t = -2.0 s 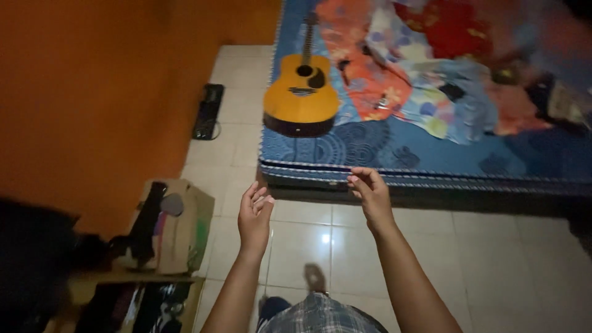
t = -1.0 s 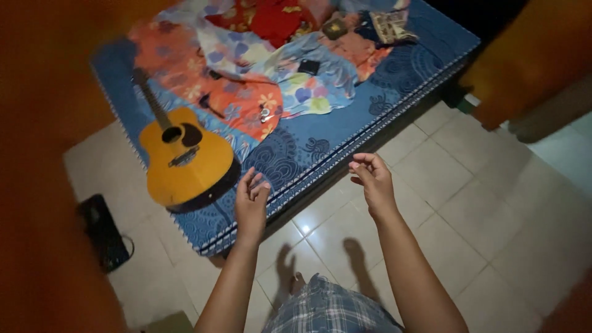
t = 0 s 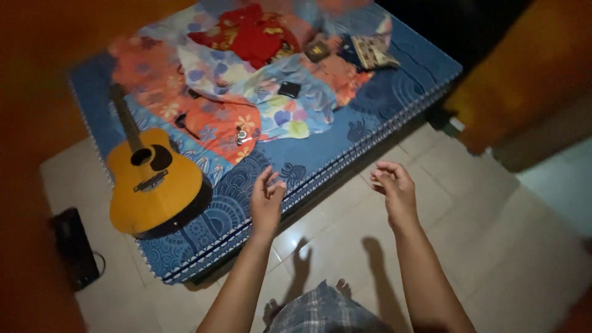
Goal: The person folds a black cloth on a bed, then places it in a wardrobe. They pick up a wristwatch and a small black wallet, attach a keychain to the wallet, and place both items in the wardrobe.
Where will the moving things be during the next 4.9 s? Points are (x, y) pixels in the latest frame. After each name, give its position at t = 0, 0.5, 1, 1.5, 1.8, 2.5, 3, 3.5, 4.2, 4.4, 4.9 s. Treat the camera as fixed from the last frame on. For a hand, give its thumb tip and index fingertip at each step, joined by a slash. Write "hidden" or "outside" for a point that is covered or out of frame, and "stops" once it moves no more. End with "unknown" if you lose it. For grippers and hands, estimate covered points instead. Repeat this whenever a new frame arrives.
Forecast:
left hand: (284, 185)/(269, 168) (283, 159)/(266, 147) (289, 103)/(275, 91) (284, 91)/(271, 79) (288, 89)/(276, 78) (343, 79)/(328, 73) (356, 84)/(336, 82) (336, 101)/(316, 100) (255, 129)/(236, 125) (238, 129)/(220, 124) (218, 121)/(200, 115)
right hand: (377, 172)/(378, 166) (375, 130)/(374, 124) (376, 90)/(371, 80) (372, 71)/(370, 61) (373, 71)/(374, 60) (421, 52)/(416, 42) (412, 49)/(402, 41) (386, 57)/(376, 47) (317, 81)/(308, 67) (298, 88)/(291, 73) (272, 79)/(265, 65)

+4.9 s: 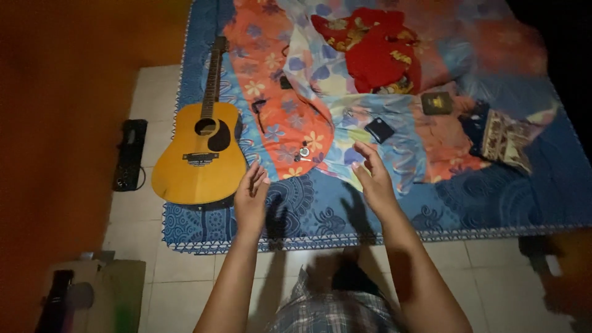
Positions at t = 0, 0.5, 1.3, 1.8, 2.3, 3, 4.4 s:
bunch of keys with round white watch-like fob: (303, 153) (303, 153) (303, 153) (302, 154) (309, 146) (341, 145) (350, 160)
left hand: (269, 181)/(256, 162) (275, 143)/(262, 129) (294, 153)/(288, 148) (307, 154)/(300, 152) (304, 148)/(300, 142) (318, 162)/(316, 150) (351, 159)/(344, 152)
right hand: (354, 166)/(357, 143) (337, 115)/(336, 100) (306, 140)/(306, 139) (303, 149)/(304, 142) (312, 145)/(314, 134) (348, 146)/(351, 128) (357, 161)/(354, 145)

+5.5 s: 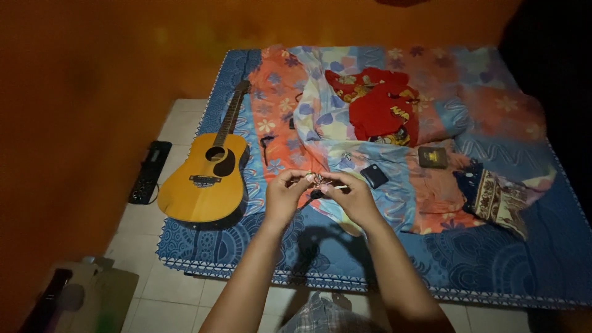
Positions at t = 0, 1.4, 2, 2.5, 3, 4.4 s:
bunch of keys with round white watch-like fob: (316, 186) (319, 183) (285, 192) (230, 215) (151, 269) outside
left hand: (314, 177)/(310, 172) (320, 187)/(308, 166) (283, 192)/(272, 178) (229, 215)/(215, 202) (150, 271)/(134, 258) outside
right hand: (320, 190)/(319, 175) (321, 183)/(313, 174) (283, 191)/(277, 180) (226, 214)/(221, 205) (148, 273)/(140, 262) outside

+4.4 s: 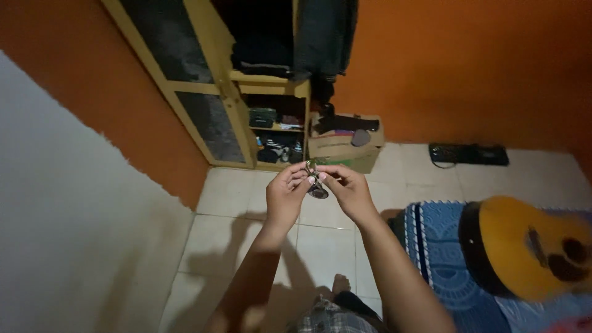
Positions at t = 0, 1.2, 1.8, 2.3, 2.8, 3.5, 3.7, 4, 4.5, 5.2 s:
bunch of keys with round white watch-like fob: (316, 184) (304, 128) (255, 105) (235, 89) (238, 50) (236, 2) outside outside outside outside
left hand: (312, 179)/(306, 162) (301, 124)/(295, 113) (253, 100)/(251, 92) (232, 86)/(231, 79) (236, 49)/(232, 41) outside outside outside outside outside
right hand: (319, 175)/(316, 166) (303, 121)/(300, 114) (258, 95)/(256, 90) (240, 82)/(238, 77) (240, 45)/(241, 41) outside outside outside outside outside

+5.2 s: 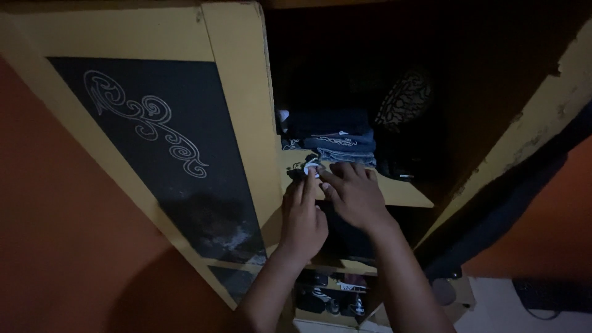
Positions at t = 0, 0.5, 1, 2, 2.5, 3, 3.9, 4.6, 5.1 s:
left hand: (315, 207)/(309, 166) (319, 213)/(307, 168) (317, 214)/(311, 173) (320, 215)/(313, 175) (321, 218)/(314, 173) (318, 221)/(312, 176) (329, 233)/(324, 190) (415, 326)/(433, 282) outside
right hand: (326, 184)/(320, 176) (327, 182)/(320, 171) (327, 184)/(319, 174) (329, 184)/(317, 173) (331, 186)/(316, 169) (330, 186)/(324, 167) (357, 209)/(353, 195) outside outside

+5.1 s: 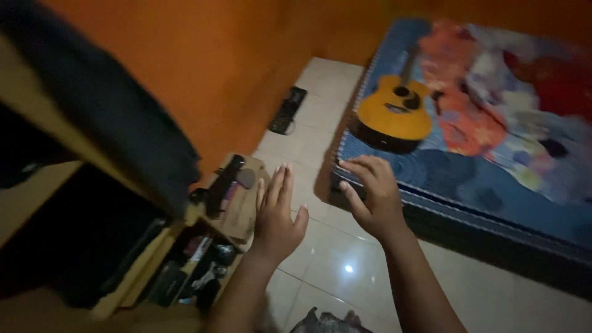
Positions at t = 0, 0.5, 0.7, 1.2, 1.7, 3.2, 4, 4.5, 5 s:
left hand: (303, 205)/(291, 167) (427, 193)/(426, 156) (458, 189)/(463, 152) (492, 153)/(505, 116) (487, 124)/(503, 90) outside outside outside outside
right hand: (342, 183)/(342, 164) (480, 188)/(484, 169) (517, 192)/(525, 173) (558, 161)/(566, 145) (554, 132)/(562, 121) outside outside outside outside

